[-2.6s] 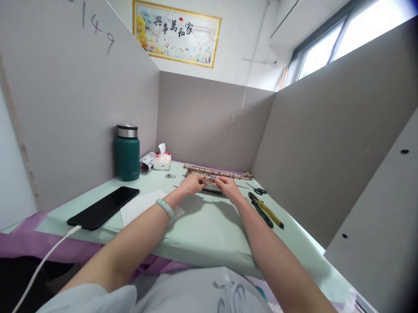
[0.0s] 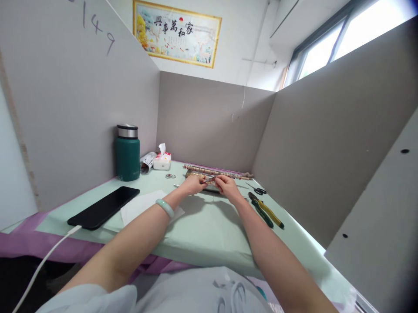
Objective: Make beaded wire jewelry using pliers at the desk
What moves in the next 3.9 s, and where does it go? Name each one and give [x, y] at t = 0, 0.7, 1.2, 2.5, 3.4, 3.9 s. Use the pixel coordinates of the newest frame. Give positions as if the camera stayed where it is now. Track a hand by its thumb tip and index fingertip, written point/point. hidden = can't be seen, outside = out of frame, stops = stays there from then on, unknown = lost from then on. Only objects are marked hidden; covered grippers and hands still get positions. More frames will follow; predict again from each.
left hand: [207, 185]/[204, 189] [214, 189]/[209, 195] [215, 188]/[211, 195] [213, 191]/[207, 198] [212, 188]/[206, 196] [212, 186]/[207, 195]

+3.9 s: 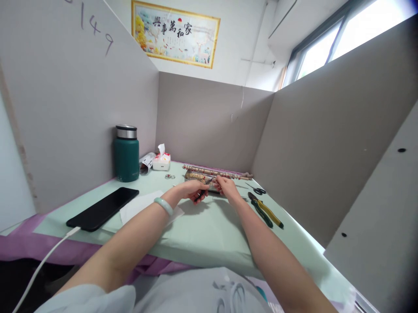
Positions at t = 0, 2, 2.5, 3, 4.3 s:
left hand: [212, 187]/[207, 195] [203, 197]/[206, 197] [203, 198]/[205, 196] [202, 195]/[204, 193] [215, 190]/[213, 192]

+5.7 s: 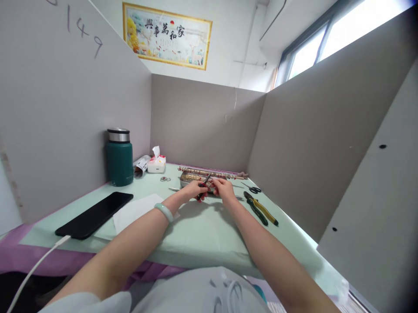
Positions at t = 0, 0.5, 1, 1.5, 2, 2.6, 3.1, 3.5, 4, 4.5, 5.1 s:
small red-handled pliers: [204, 184] [203, 184] [202, 182] [203, 185] [203, 184] [198, 177] [199, 179] [200, 179] [200, 179] [200, 180] [204, 184]
left hand: [211, 190]/[209, 192] [210, 190]/[208, 191] [209, 187]/[206, 189] [210, 190]/[207, 191] [207, 190]/[206, 190] [204, 184]/[203, 185] [206, 186]/[204, 186] [206, 187]/[205, 186] [206, 186]/[205, 186] [206, 187]/[204, 187] [204, 192]/[202, 193]
right hand: [213, 179]/[212, 183] [212, 179]/[212, 183] [214, 177]/[216, 182] [213, 178]/[213, 183] [213, 179]/[214, 184] [205, 187]/[205, 188] [205, 187]/[206, 189] [205, 186]/[207, 190] [205, 186]/[206, 188] [207, 184]/[208, 186] [213, 180]/[213, 180]

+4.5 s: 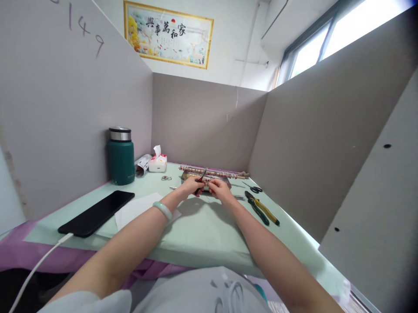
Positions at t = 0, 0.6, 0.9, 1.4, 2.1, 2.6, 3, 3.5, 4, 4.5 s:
small red-handled pliers: [201, 179] [205, 183] [205, 182] [205, 182] [205, 182] [206, 180] [204, 183] [204, 183] [205, 185] [206, 188]
left hand: [207, 186]/[205, 186] [205, 191]/[203, 192] [204, 190]/[202, 189] [202, 189]/[202, 186] [202, 186]/[201, 184] [200, 183]/[201, 182] [203, 187]/[203, 188] [203, 187]/[202, 189] [206, 192]/[205, 194] [213, 192]/[210, 197]
right hand: [208, 183]/[209, 186] [214, 180]/[214, 179] [214, 179]/[214, 179] [214, 180]/[214, 179] [213, 181]/[213, 182] [212, 180]/[214, 183] [214, 178]/[213, 180] [213, 178]/[212, 182] stops

